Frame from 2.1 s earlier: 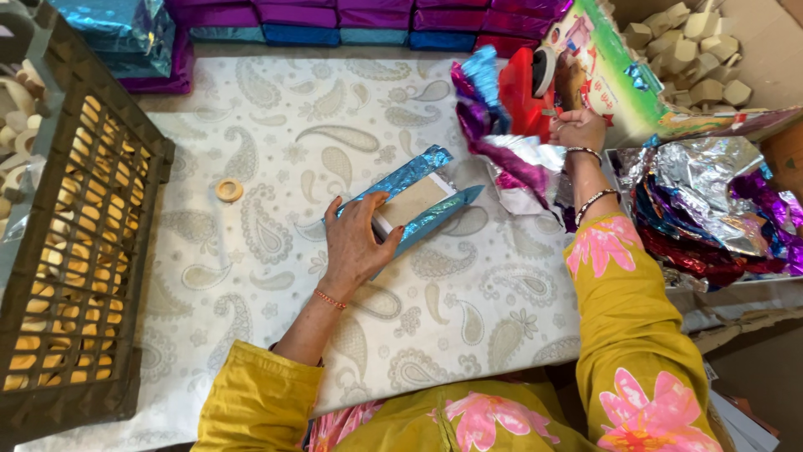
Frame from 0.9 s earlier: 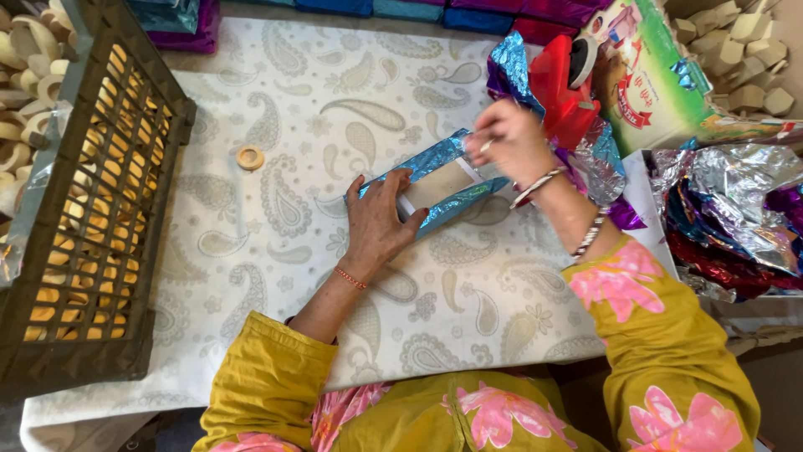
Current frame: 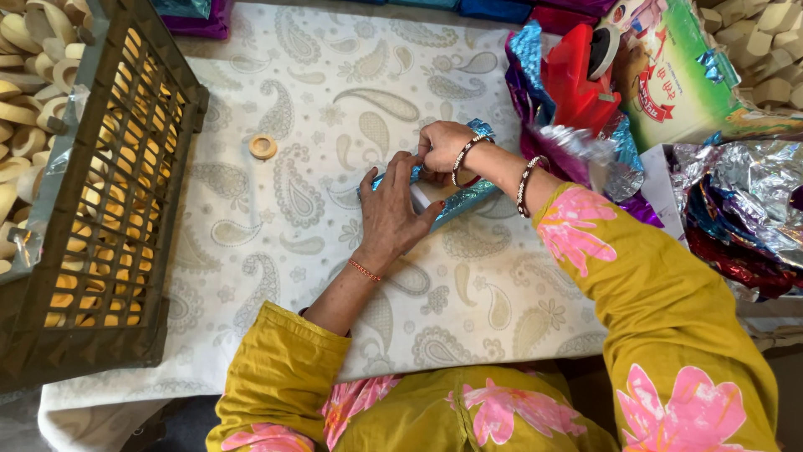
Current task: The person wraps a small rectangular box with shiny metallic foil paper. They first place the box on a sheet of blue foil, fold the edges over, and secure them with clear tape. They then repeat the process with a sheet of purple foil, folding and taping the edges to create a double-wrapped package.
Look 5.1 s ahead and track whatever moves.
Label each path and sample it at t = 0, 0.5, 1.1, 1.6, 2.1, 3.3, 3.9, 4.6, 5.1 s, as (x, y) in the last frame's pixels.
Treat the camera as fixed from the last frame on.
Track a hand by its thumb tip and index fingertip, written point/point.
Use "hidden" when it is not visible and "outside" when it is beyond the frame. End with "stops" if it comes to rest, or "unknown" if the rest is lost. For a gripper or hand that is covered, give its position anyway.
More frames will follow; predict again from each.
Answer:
small white and tan cardboard box: (438, 190) (439, 188) (450, 179) (456, 183) (458, 186) (445, 195) stops
left hand: (441, 209)/(418, 159) (441, 207)/(419, 162) (438, 207)/(420, 161) (442, 212)/(415, 151) (438, 203)/(413, 171) (423, 192)/(417, 157) (416, 170)/(415, 168) (433, 184)/(428, 174) (446, 229)/(428, 174)
right hand: (427, 171)/(425, 162) (425, 177)/(437, 166) (477, 226)/(491, 221) (463, 240)/(469, 226) (498, 186)/(496, 201) (476, 238)/(451, 169) (470, 241)/(451, 156) (466, 235)/(450, 180) (467, 224)/(458, 174)

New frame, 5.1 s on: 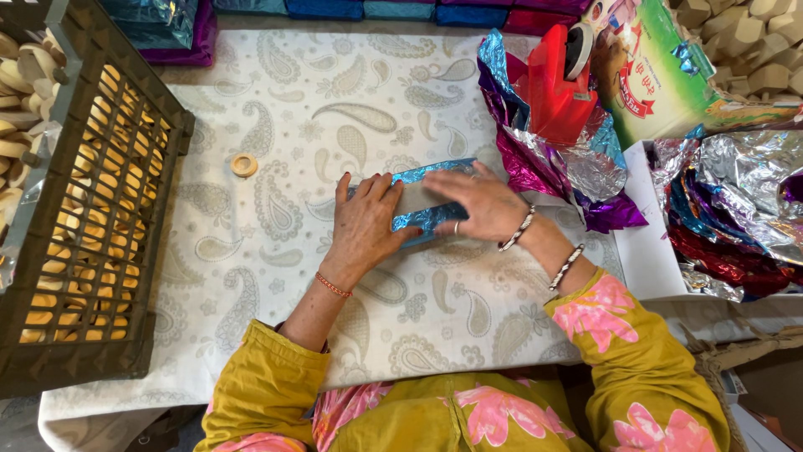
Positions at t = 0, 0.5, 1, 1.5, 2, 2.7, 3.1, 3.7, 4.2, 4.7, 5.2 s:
right hand: (441, 229)/(429, 181) (466, 185)/(441, 167) (471, 191)/(444, 170) (514, 153)/(510, 133) (611, 97)/(613, 95) (587, 83)/(590, 90) (583, 86)/(585, 91) (470, 214)/(466, 187) (491, 195)/(467, 171) (476, 191)/(464, 185) (478, 190)/(468, 179)

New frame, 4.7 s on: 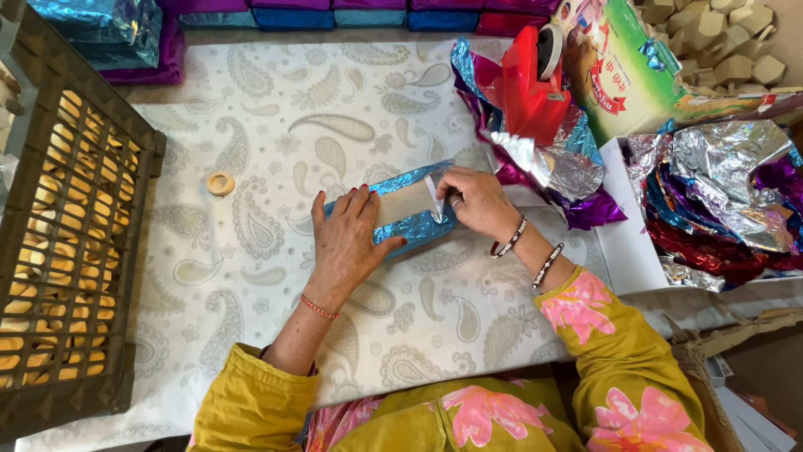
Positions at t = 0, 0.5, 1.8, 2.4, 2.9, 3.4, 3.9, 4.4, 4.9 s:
blue and silver foil wrapping sheet: (405, 218) (407, 218) (410, 221) (408, 221) (400, 227) (395, 231) (411, 252) (404, 247) (409, 240)
left hand: (403, 245)/(373, 198) (405, 246)/(373, 197) (386, 217)/(382, 193) (386, 223)/(390, 206) (377, 220)/(391, 204) (370, 220)/(389, 202) (373, 220)/(390, 203) (356, 196)/(353, 195) (323, 183)/(325, 180)
right hand: (455, 198)/(443, 194) (458, 197)/(447, 187) (445, 215)/(447, 204) (442, 215)/(444, 210) (424, 260)/(428, 218) (420, 237)/(417, 234) (452, 241)/(450, 242) (415, 254)/(416, 219) (419, 251)/(419, 218)

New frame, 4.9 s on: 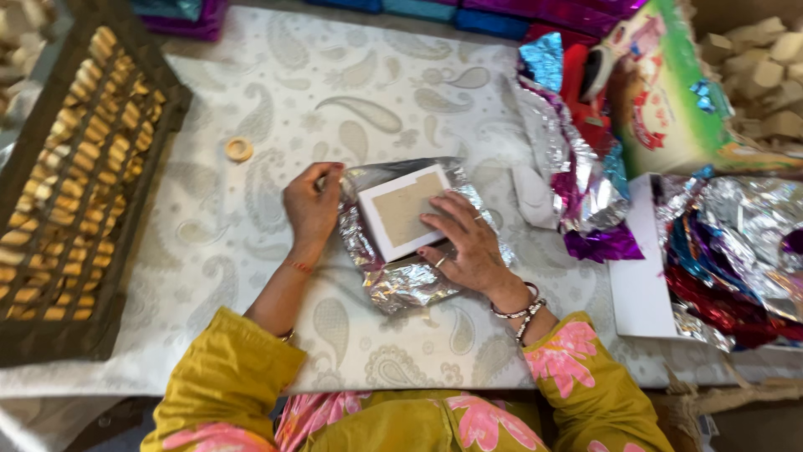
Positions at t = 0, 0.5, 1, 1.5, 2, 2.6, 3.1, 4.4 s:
blue and silver foil wrapping sheet: (412, 239) (429, 233) stops
purple and silver foil sheet: (568, 163) (568, 163) (568, 163) (568, 163) (568, 163) (568, 163) (568, 163) (537, 178)
crumpled blue and silver foil sheet: (543, 63) (543, 63) (543, 63) (620, 188) (609, 173) (608, 181) (607, 172) (627, 148)
left hand: (336, 167)/(338, 165) (414, 239)/(418, 226) (413, 230)/(417, 220) (433, 237)/(440, 229) (509, 234)/(509, 223) (478, 230)/(485, 223) (480, 227)/(483, 222) (517, 205)/(493, 207)
right hand: (420, 252)/(425, 218) (460, 227)/(471, 205) (503, 210)/(509, 204) (527, 190)/(542, 175) (572, 180)/(579, 176) (536, 205)/(528, 191) (572, 179)/(574, 174) (548, 181)/(561, 176)

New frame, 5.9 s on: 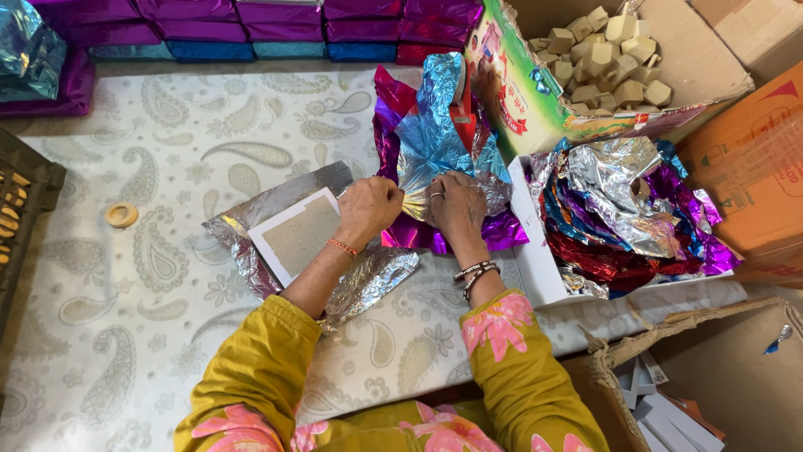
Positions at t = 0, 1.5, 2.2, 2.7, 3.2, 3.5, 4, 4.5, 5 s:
purple and silver foil sheet: (418, 201) (412, 194) (407, 199) (401, 195) (383, 177) (291, 223) (208, 281) (148, 331) (213, 325)
crumpled blue and silver foil sheet: (442, 141) (429, 109) (429, 113) (428, 112) (435, 112) (427, 123) (441, 111) (399, 131) (399, 131)
red tape dispenser: (464, 110) (454, 106) (454, 110) (455, 109) (462, 108) (457, 107) (465, 105) (435, 109) (435, 109)
left hand: (399, 193)/(393, 198) (391, 194)/(383, 203) (381, 186)/(376, 203) (364, 180)/(356, 200) (330, 169)/(328, 181) (170, 180)/(183, 178) (86, 216)/(98, 216) (137, 222)/(132, 216) (190, 214)/(205, 220)
right hand: (435, 183)/(438, 180) (427, 139)/(473, 132) (430, 146)/(474, 138) (432, 145)/(475, 138) (435, 146)/(477, 140) (432, 148)/(474, 142) (442, 147)/(489, 131) (293, 218)/(302, 172) (249, 314)/(217, 286)

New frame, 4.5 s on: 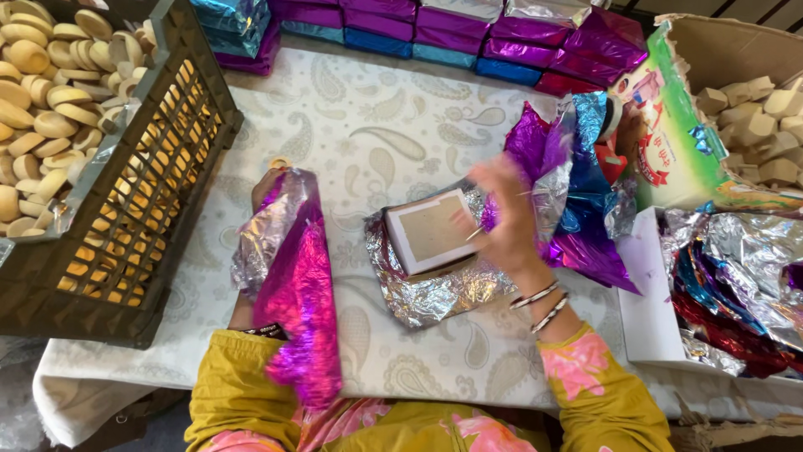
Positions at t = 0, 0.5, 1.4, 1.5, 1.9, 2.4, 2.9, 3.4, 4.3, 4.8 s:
purple and silver foil sheet: (295, 279) (350, 290) (424, 240) (410, 242) (372, 231) (371, 249) (402, 255) (402, 274) (386, 266) (367, 230)
left hand: (304, 183)/(302, 177) (350, 188)/(358, 196) (410, 263)/(416, 245) (387, 226)/(389, 213) (298, 168)/(302, 166) (282, 172)/(292, 158) (337, 193)/(341, 186) (350, 194)/(353, 194) (322, 173)/(319, 193) (269, 165)/(278, 167)
right hand: (456, 215)/(475, 177) (382, 290)/(370, 258) (446, 226)/(443, 206) (447, 222)/(444, 201) (439, 224)/(429, 218) (440, 226)/(431, 220) (480, 206)/(485, 180) (460, 202)/(464, 194) (469, 200)/(466, 195) (429, 256)/(427, 208)

